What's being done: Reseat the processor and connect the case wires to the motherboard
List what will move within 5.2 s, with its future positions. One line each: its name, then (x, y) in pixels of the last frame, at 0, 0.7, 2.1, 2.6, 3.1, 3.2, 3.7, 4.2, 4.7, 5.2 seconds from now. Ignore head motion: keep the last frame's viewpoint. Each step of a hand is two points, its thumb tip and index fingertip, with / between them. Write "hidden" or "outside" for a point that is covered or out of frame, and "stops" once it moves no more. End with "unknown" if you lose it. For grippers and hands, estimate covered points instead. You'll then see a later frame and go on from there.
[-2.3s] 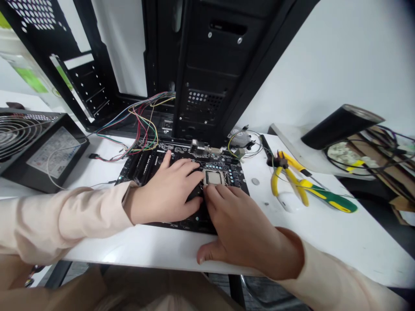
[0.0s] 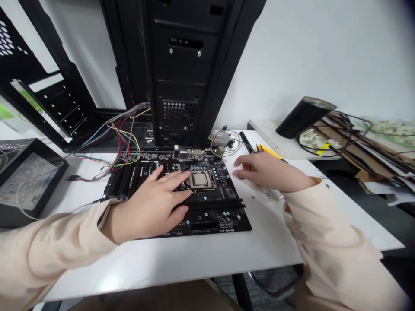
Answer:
yellow-green cooler fan cable: (213, 142) (213, 147) (192, 143) (191, 143) (191, 146) (191, 146) (191, 148) (191, 150) (189, 145) (190, 149)
right hand: (234, 170)/(235, 169) (222, 160)/(228, 164) (176, 166)/(176, 166) (175, 167)/(175, 167) (175, 165)/(173, 170) (175, 165)/(173, 170) (177, 166)/(173, 171) (178, 167)/(173, 171) (177, 167)/(178, 170) (179, 169)/(181, 173)

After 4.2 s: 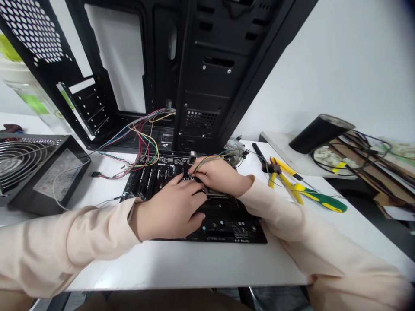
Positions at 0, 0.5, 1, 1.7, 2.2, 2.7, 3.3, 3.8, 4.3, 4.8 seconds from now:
yellow-green cooler fan cable: (207, 157) (207, 152) (207, 156) (208, 153) (209, 155) (211, 147) (214, 143) (213, 144) stops
right hand: (193, 172)/(188, 175) (193, 172)/(194, 175) (194, 174)/(196, 179) (190, 170)/(194, 171) (218, 138)/(226, 146) (245, 150)/(244, 156) (234, 145)/(240, 151) (234, 135)/(235, 137) (237, 135)/(236, 136) (237, 147)/(239, 145)

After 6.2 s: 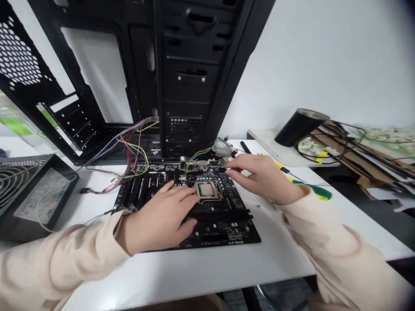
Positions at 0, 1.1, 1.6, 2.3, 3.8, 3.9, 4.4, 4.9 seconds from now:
left hand: (193, 218)/(199, 202) (179, 221)/(192, 213) (176, 219)/(181, 217) (174, 223)/(183, 221) (176, 219)/(184, 221) (177, 218)/(184, 221) (172, 216)/(179, 219) (173, 212)/(179, 218)
right hand: (228, 168)/(224, 171) (225, 191)/(232, 201) (234, 205)/(244, 207) (244, 214)/(239, 213) (236, 212)/(233, 211) (237, 213)/(236, 212) (237, 211)/(239, 210) (236, 209)/(236, 207)

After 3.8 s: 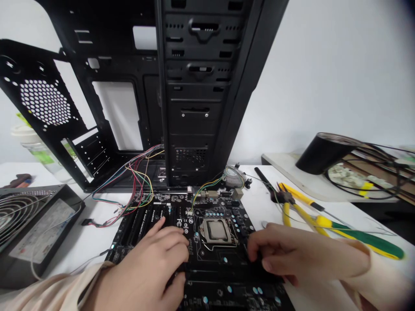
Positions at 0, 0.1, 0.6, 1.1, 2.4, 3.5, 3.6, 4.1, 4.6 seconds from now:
left hand: (179, 271)/(188, 275) (179, 270)/(188, 275) (173, 266)/(182, 271) (175, 261)/(182, 270) (183, 267)/(192, 265) (190, 270)/(189, 271) (189, 269)/(190, 270) (186, 262)/(196, 256) (179, 267)/(192, 271)
right hand: (257, 271)/(254, 266) (259, 273)/(257, 268) (258, 268)/(262, 265) (257, 265)/(258, 260) (270, 267)/(244, 258) (257, 265)/(242, 255) (258, 265)/(241, 255) (260, 266)/(240, 254) (261, 262)/(241, 254)

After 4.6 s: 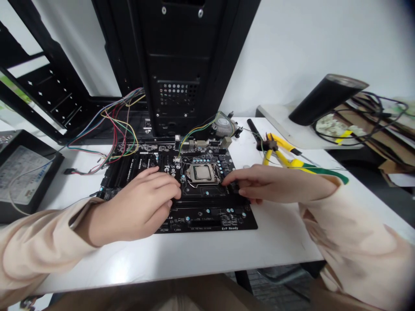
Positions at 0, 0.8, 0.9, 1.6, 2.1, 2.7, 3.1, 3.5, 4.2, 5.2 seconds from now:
left hand: (164, 200)/(177, 202) (157, 202)/(178, 196) (156, 203)/(179, 195) (164, 201)/(178, 200) (163, 200)/(181, 195) (161, 199)/(182, 193) (163, 200)/(179, 199) (165, 199)/(179, 200) (174, 207)/(179, 207) (177, 209)/(179, 212)
right hand: (237, 192)/(221, 189) (242, 201)/(221, 190) (243, 201)/(221, 191) (253, 198)/(227, 191) (250, 197)/(223, 189) (247, 197)/(228, 191) (250, 199)/(229, 194) (249, 198)/(228, 193) (228, 191)/(220, 181) (217, 232)/(195, 188)

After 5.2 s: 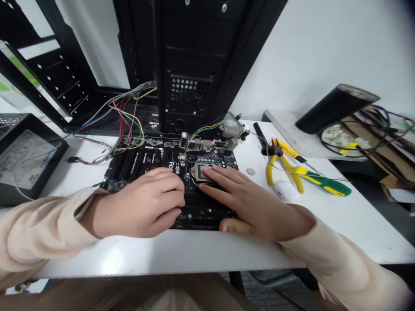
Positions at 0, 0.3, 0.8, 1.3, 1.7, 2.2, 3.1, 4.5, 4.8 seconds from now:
left hand: (181, 205)/(181, 208) (180, 203)/(182, 208) (178, 201)/(180, 207) (179, 202)/(178, 207) (178, 202)/(179, 207) (177, 201)/(177, 209) (169, 199)/(186, 186) (173, 197)/(190, 181) (174, 196)/(191, 183)
right hand: (218, 231)/(198, 186) (220, 231)/(199, 186) (219, 231)/(199, 186) (219, 231)/(199, 186) (220, 231)/(199, 186) (221, 231)/(200, 187) (245, 205)/(220, 165) (276, 191)/(231, 150) (280, 192)/(230, 153)

